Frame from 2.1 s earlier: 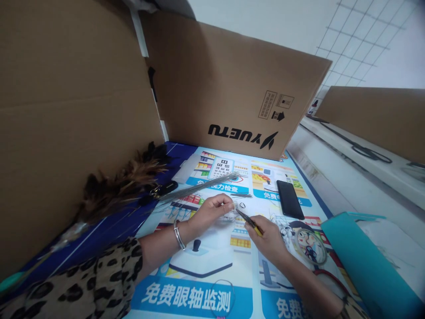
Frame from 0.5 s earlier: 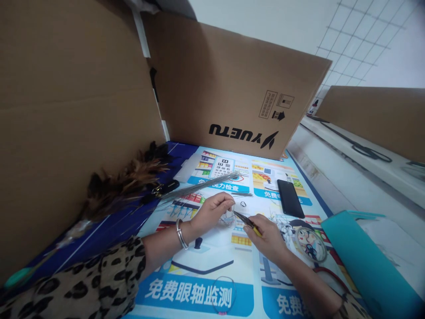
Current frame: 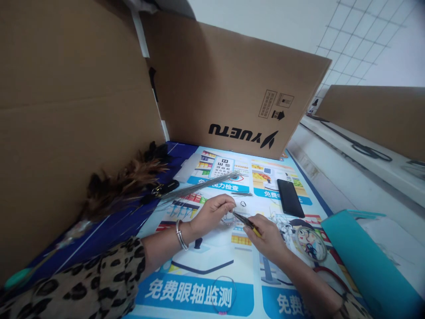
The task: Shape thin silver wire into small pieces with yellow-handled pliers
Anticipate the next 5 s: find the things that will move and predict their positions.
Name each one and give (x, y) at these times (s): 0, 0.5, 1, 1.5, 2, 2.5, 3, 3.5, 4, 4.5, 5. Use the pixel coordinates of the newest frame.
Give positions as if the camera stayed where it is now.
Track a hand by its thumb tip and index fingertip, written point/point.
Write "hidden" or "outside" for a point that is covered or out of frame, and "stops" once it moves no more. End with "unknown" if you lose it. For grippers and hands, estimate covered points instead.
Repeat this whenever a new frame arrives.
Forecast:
right hand: (248, 228)/(246, 224) (248, 229)/(246, 225) (249, 227)/(248, 221) (249, 227)/(248, 223) (249, 227)/(248, 222) (249, 228)/(248, 224) (251, 226)/(251, 223) (255, 223)/(256, 218) stops

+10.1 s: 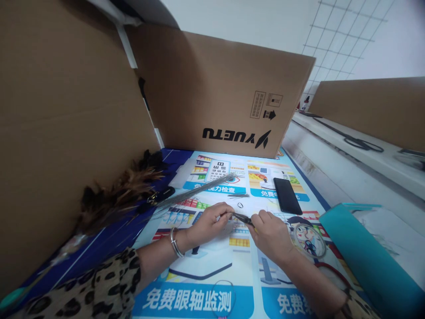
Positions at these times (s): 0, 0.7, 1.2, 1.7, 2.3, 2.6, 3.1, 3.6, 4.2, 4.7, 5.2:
small thin silver wire piece: (233, 217) (233, 217) (233, 217) (233, 218) (237, 218) (237, 224) stops
left hand: (229, 215)/(235, 218) (229, 216)/(235, 218) (230, 215)/(235, 218) (230, 215)/(235, 218) (233, 213)/(234, 218) (237, 217)/(237, 224) (235, 213)/(238, 224) (234, 214)/(237, 226) (232, 214)/(235, 222) (233, 213)/(233, 224) (233, 213)/(232, 225)
right hand: (251, 224)/(255, 224) (251, 225)/(255, 224) (251, 225)/(255, 224) (250, 225)/(255, 224) (250, 221)/(251, 221) (245, 227)/(246, 228) stops

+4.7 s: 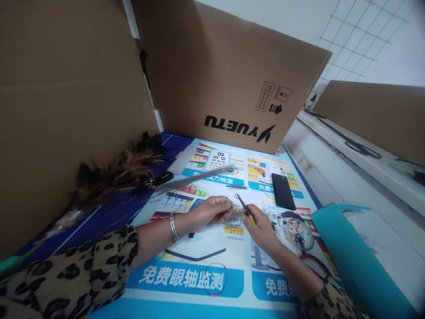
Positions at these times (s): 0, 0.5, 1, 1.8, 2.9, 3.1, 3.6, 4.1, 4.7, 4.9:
yellow-handled pliers: (248, 213) (248, 213) (249, 212) (249, 211) (248, 212) (248, 212) (248, 211) (249, 210) (241, 194) (239, 188)
small thin silver wire piece: (235, 213) (234, 213) (235, 212) (234, 210) (235, 211) (235, 211) (234, 210) (234, 209) (228, 196) (225, 193)
left hand: (232, 202)/(231, 213) (232, 202)/(230, 213) (231, 201)/(230, 209) (230, 198)/(229, 206) (231, 199)/(229, 207) (230, 199)/(229, 207) (230, 200)/(229, 207) (230, 198)/(230, 206) (222, 186)/(224, 193) (218, 183)/(222, 190)
right hand: (244, 215)/(243, 216) (243, 218)/(242, 217) (244, 216)/(243, 216) (244, 215)/(242, 214) (243, 217)/(243, 216) (243, 217)/(243, 216) (242, 216)/(242, 215) (243, 214)/(243, 213) (237, 200)/(236, 200) (233, 196)/(234, 195)

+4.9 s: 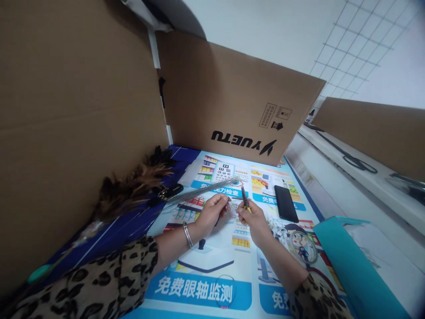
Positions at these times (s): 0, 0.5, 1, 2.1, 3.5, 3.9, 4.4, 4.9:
yellow-handled pliers: (246, 202) (247, 206) (247, 206) (274, 192) (254, 202) (251, 205) (237, 219) (240, 223)
small thin silver wire piece: (233, 206) (234, 206) (235, 204) (244, 200) (240, 208) (237, 202) (233, 203) (237, 206)
left hand: (227, 197)/(230, 203) (229, 199)/(231, 203) (229, 198)/(231, 204) (228, 197)/(229, 197) (234, 207)/(234, 210) (229, 198)/(228, 203) (227, 195)/(227, 201) (230, 198)/(230, 204)
right hand: (240, 210)/(241, 209) (241, 210)/(242, 210) (241, 211)/(242, 210) (267, 196)/(267, 193) (249, 208)/(249, 206) (247, 209)/(246, 208) (235, 227)/(238, 218) (248, 209)/(245, 211)

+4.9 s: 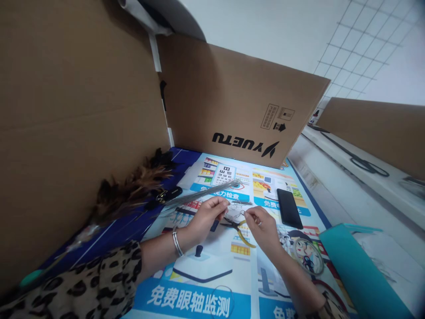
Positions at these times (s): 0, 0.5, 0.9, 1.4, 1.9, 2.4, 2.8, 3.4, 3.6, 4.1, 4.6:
small thin silver wire piece: (236, 211) (235, 212) (238, 209) (244, 186) (250, 186) (251, 189) (251, 194) (249, 192) (248, 191) (251, 194) (270, 192)
left hand: (228, 203)/(228, 209) (226, 202)/(228, 208) (228, 202)/(229, 207) (236, 178)/(233, 182) (246, 184)/(243, 186) (246, 190)/(243, 191) (246, 194)/(245, 197) (241, 191)/(240, 194) (241, 190)/(239, 193) (248, 193)/(244, 195) (261, 187)/(263, 184)
right hand: (247, 214)/(244, 217) (247, 214)/(247, 220) (250, 204)/(252, 212) (256, 191)/(258, 198) (260, 189)/(260, 195) (264, 191)/(262, 193) (254, 199)/(255, 201) (263, 202)/(260, 201) (262, 198)/(259, 198) (257, 200)/(257, 205) (279, 198)/(277, 202)

